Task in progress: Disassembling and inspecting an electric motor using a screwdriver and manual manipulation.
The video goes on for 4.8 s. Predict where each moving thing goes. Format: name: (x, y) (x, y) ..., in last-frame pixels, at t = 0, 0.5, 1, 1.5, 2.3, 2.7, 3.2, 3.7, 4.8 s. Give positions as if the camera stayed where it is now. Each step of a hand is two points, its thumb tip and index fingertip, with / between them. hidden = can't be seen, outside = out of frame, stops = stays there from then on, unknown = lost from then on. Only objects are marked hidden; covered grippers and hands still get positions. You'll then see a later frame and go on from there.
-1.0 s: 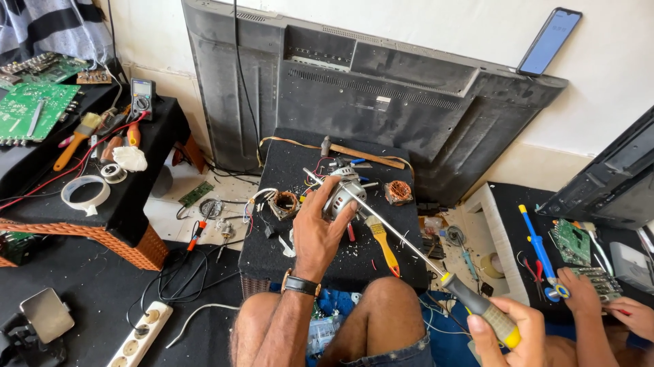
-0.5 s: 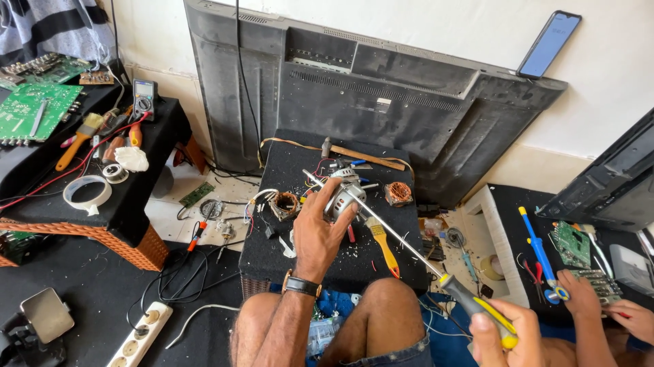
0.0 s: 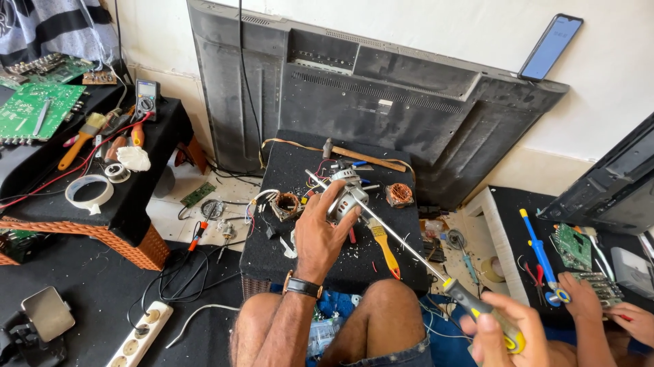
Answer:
right hand: (487, 321)/(492, 299) (473, 324)/(517, 300) (467, 325)/(509, 308) (470, 323)/(499, 307) (465, 329)/(511, 307) (474, 319)/(513, 301) (459, 327)/(502, 306) (456, 325)/(469, 295) (480, 314)/(502, 299)

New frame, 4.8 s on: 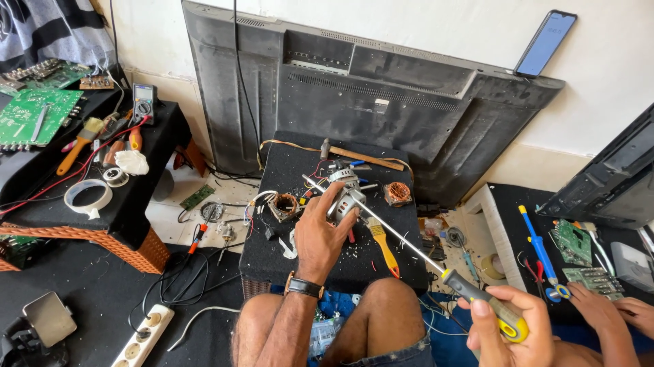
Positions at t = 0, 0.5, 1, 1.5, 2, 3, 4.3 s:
long screwdriver with gray and yellow handle: (442, 271) (452, 277) (448, 274) (436, 274) (437, 271) (427, 273) (422, 265)
silver electric motor with shaft: (344, 204) (347, 204) (349, 205) (345, 205) (342, 206) (338, 203) (323, 194)
left hand: (356, 212)/(340, 183) (356, 212)/(342, 183) (358, 213)/(343, 184) (354, 215)/(339, 184) (352, 216)/(337, 186) (348, 211)/(335, 182) (303, 196)/(325, 192)
right hand: (479, 309)/(500, 294) (493, 315)/(503, 300) (485, 313)/(502, 295) (456, 321)/(481, 293) (465, 316)/(485, 292) (460, 301)/(453, 316) (441, 288)/(437, 295)

